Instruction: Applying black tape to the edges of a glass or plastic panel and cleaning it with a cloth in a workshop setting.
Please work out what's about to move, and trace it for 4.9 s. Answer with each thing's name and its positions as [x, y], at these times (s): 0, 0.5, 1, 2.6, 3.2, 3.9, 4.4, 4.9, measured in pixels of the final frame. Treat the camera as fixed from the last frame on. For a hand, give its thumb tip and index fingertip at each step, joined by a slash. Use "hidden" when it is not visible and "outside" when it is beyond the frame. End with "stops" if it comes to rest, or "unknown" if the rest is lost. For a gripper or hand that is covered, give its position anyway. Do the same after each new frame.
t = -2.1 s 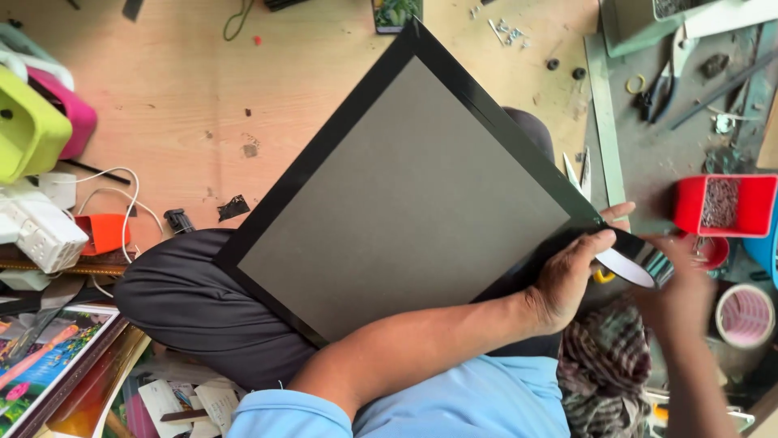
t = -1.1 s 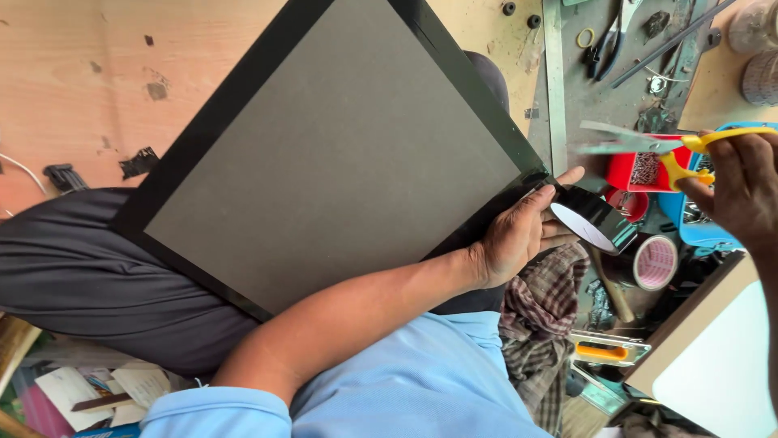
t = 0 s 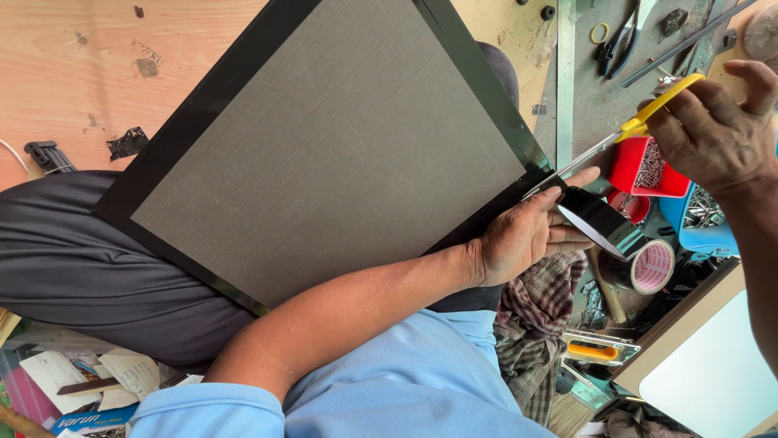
grey panel with black taped edges: [326, 144] [327, 137] [324, 136] outside [324, 171] [357, 158] [344, 146] [344, 146]
black tape roll: [601, 224] [578, 325] [449, 307] outside [324, 213] [399, 248] [460, 234] [480, 228]
yellow-handled scissors: [625, 131] [611, 162] [567, 192] stops
left hand: [555, 186]/[593, 171] [581, 277]/[617, 283] [420, 255]/[476, 243] outside [245, 194]/[284, 122] [349, 234]/[383, 177] [428, 207]/[451, 158] [447, 236]/[444, 169]
right hand: [647, 113]/[648, 111] [647, 176]/[632, 155] [546, 178]/[546, 145] outside [457, 233]/[443, 229] [565, 200]/[544, 206] [449, 254]/[468, 231] [483, 242]/[488, 216]

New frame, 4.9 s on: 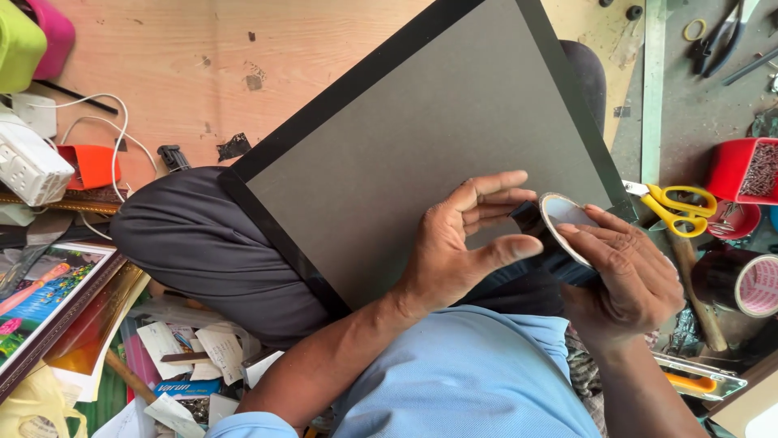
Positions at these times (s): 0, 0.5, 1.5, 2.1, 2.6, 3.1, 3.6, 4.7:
grey panel with black taped edges: [428, 152] [428, 152] [454, 154] [453, 154] [457, 160] [457, 164] [458, 171] [460, 180]
black tape roll: [559, 237] [554, 237] [642, 271] [641, 261] [649, 256] [651, 253] [643, 239] [630, 245]
left hand: [524, 243]/[521, 178] [511, 203]/[506, 201] outside outside outside outside outside [570, 82]/outside
right hand: [563, 251]/[568, 225] [547, 257]/[562, 229] [626, 275]/[657, 255] [620, 262]/[654, 236] [631, 257]/[661, 231] [628, 251]/[661, 227] [626, 235]/[645, 210] [616, 242]/[632, 221]

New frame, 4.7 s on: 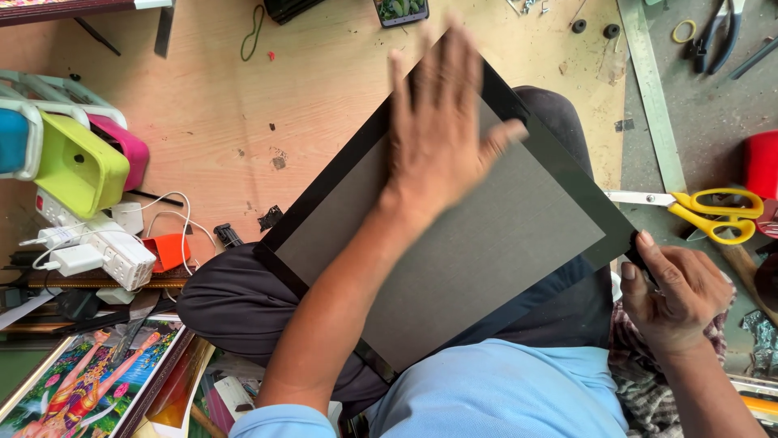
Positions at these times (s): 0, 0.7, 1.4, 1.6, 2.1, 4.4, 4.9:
grey panel with black taped edges: [444, 219] [449, 195] [442, 191] [444, 194] [445, 197] [441, 192] [425, 190]
black tape roll: [641, 258] [655, 256] [697, 280] [699, 287] [700, 293] [634, 259] [634, 259]
yellow-handled scissors: [687, 207] [687, 207] [687, 207] [702, 194] [705, 206] hidden [703, 206]
left hand: [523, 119]/[467, 31] [609, 323]/[645, 255] [668, 230]/[702, 216] [669, 233]/[718, 225] [666, 235]/[718, 228] [702, 341]/[750, 302] [637, 242]/[617, 205]
right hand: [626, 255]/[639, 232] [647, 263]/[665, 231] [750, 250]/[748, 228] [738, 225]/[742, 198] [737, 236]/[739, 205] unknown

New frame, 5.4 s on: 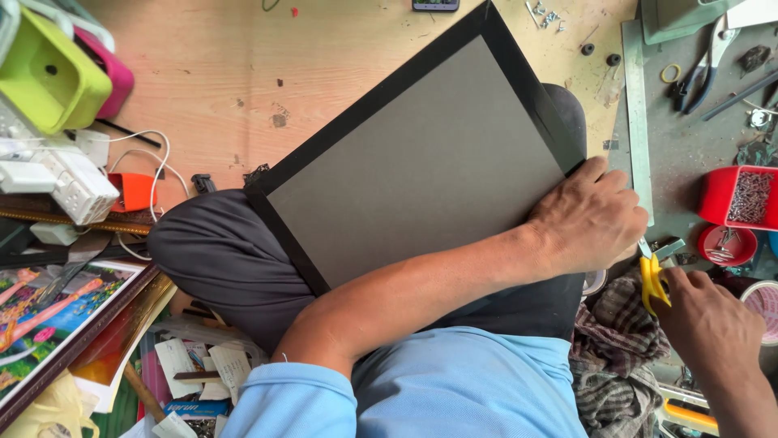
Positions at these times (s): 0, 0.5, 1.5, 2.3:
grey panel with black taped edges: [425, 176] [244, 143] [436, 201] [411, 220]
left hand: [635, 230]/[612, 229] [385, 124]/[363, 123] [277, 100]/[283, 105] [558, 127]/[549, 73]
right hand: [649, 299]/[669, 278] [676, 297]/[701, 282] [596, 203]/[602, 188] [601, 63]/[614, 43]

